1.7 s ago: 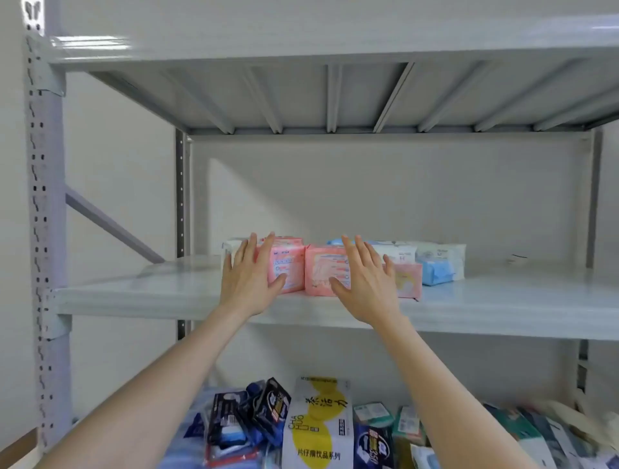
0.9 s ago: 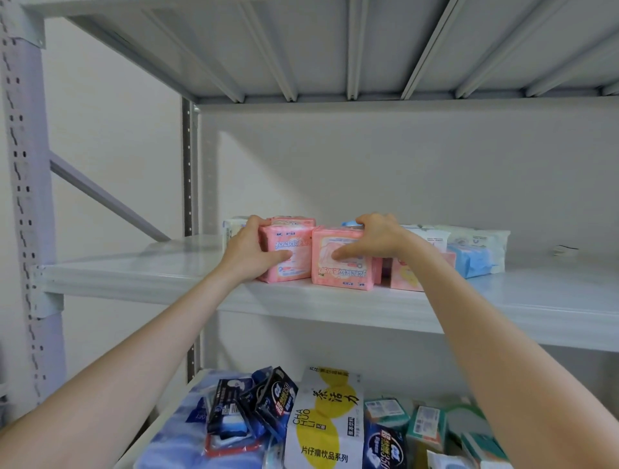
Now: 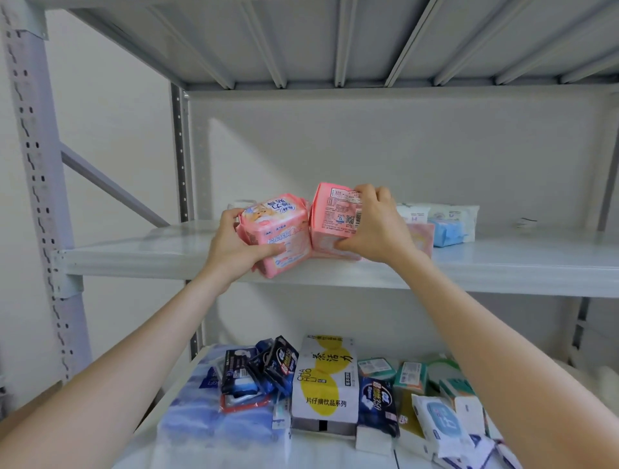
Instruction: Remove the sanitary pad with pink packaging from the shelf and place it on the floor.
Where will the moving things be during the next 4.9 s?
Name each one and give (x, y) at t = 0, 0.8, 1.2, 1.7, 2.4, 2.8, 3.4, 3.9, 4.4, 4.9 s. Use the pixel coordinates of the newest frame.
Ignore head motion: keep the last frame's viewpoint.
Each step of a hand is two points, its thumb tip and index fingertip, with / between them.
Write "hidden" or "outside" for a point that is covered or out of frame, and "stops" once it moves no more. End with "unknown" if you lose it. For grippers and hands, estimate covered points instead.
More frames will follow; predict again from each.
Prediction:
pink sanitary pad pack: (276, 233) (282, 400) outside outside outside outside outside outside stops
pink sanitary pad pack: (339, 220) (401, 392) outside outside outside outside outside outside outside outside
left hand: (284, 250)/(253, 212) (283, 433)/(240, 368) outside outside outside outside outside outside outside outside
right hand: (335, 242)/(355, 193) (394, 421)/(436, 354) outside outside outside outside outside outside outside outside

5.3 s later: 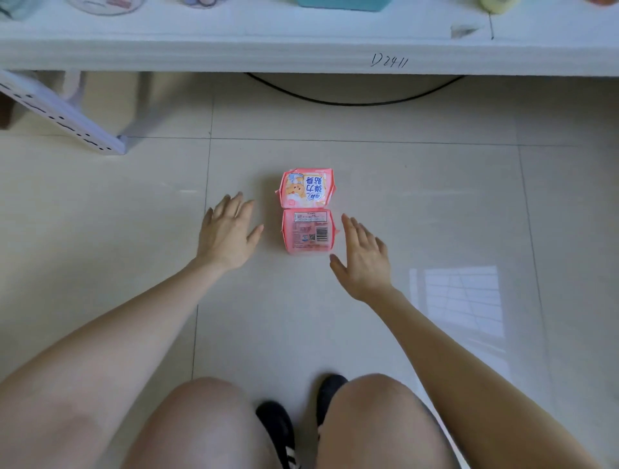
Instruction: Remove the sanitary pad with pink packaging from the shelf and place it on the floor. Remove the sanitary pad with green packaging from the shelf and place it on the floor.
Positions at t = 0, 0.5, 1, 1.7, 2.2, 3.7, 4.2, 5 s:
left hand: (259, 224)/(250, 201) (233, 276)/(225, 212) unknown
right hand: (331, 252)/(348, 214) (374, 289)/(397, 207) unknown

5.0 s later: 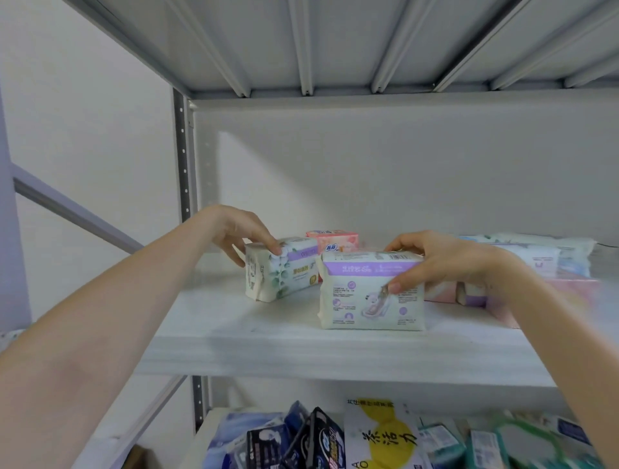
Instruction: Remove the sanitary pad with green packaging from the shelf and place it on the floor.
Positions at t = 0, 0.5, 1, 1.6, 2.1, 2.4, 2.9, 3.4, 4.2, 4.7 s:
green sanitary pad pack with purple stripe: (282, 268) (276, 277) (289, 285) outside outside hidden outside outside outside outside
green sanitary pad pack with purple stripe: (372, 291) (384, 296) (430, 285) outside hidden hidden hidden outside outside outside
left hand: (276, 258)/(274, 253) (266, 279)/(264, 254) (271, 294)/(257, 253) outside unknown
right hand: (389, 291)/(380, 260) (395, 299)/(398, 264) (435, 302)/(469, 263) outside unknown

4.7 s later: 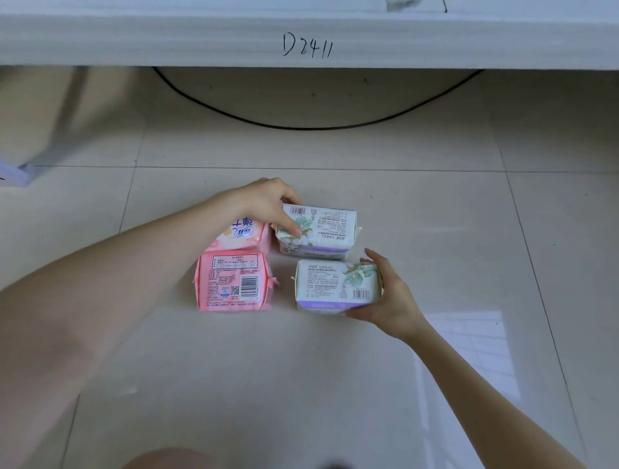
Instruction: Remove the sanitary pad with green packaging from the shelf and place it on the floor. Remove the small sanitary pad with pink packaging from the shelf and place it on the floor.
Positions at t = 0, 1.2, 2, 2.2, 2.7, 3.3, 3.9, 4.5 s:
green sanitary pad pack with purple stripe: (317, 231) (315, 223) (315, 216) stops
green sanitary pad pack with purple stripe: (337, 286) (320, 269) stops
left hand: (301, 233)/(301, 210) (295, 224)/(293, 205) (171, 341)/(192, 203) unknown
right hand: (344, 316)/(363, 252) (331, 292)/(349, 244) (472, 391)/(503, 216) unknown

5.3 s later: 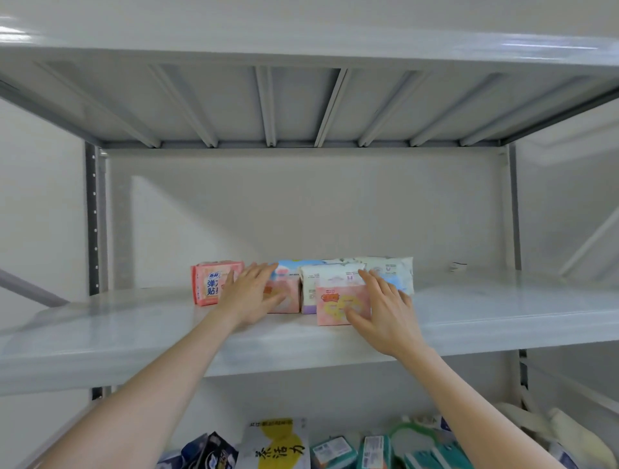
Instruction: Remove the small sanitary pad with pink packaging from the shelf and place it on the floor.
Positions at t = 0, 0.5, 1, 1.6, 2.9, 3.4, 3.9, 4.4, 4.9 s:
small pink sanitary pad box: (280, 295) (275, 299) (264, 305) (244, 313) outside hidden outside outside outside
small pink sanitary pad box: (342, 305) (342, 303) (336, 306) (339, 329) hidden hidden hidden outside outside
left hand: (285, 290)/(276, 262) (283, 297)/(272, 282) (266, 309)/(254, 277) (251, 325)/(219, 289) unknown
right hand: (348, 304)/(362, 270) (346, 303)/(359, 287) (337, 302)/(361, 274) (340, 339)/(370, 313) unknown

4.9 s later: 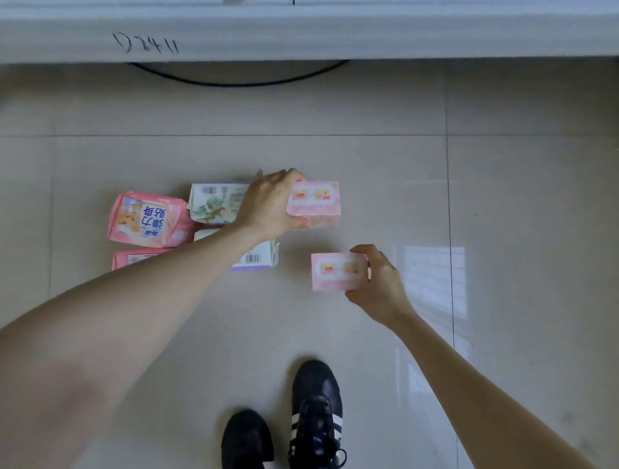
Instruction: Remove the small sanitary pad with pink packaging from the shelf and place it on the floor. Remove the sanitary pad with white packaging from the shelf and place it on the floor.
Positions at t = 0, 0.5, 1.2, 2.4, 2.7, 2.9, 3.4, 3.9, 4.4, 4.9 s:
small pink sanitary pad box: (313, 204) (308, 214) (305, 206) (301, 208) (301, 208) (301, 208) (301, 208) hidden hidden hidden
small pink sanitary pad box: (339, 272) (330, 271) (306, 242) (303, 244) (303, 244) (303, 244) (303, 244) hidden hidden hidden
left hand: (311, 225)/(299, 185) (304, 226)/(296, 190) (298, 206)/(291, 189) (209, 334)/(201, 241) unknown
right hand: (355, 289)/(353, 255) (341, 288)/(349, 244) (312, 257)/(328, 218) (334, 319)/(371, 235) unknown

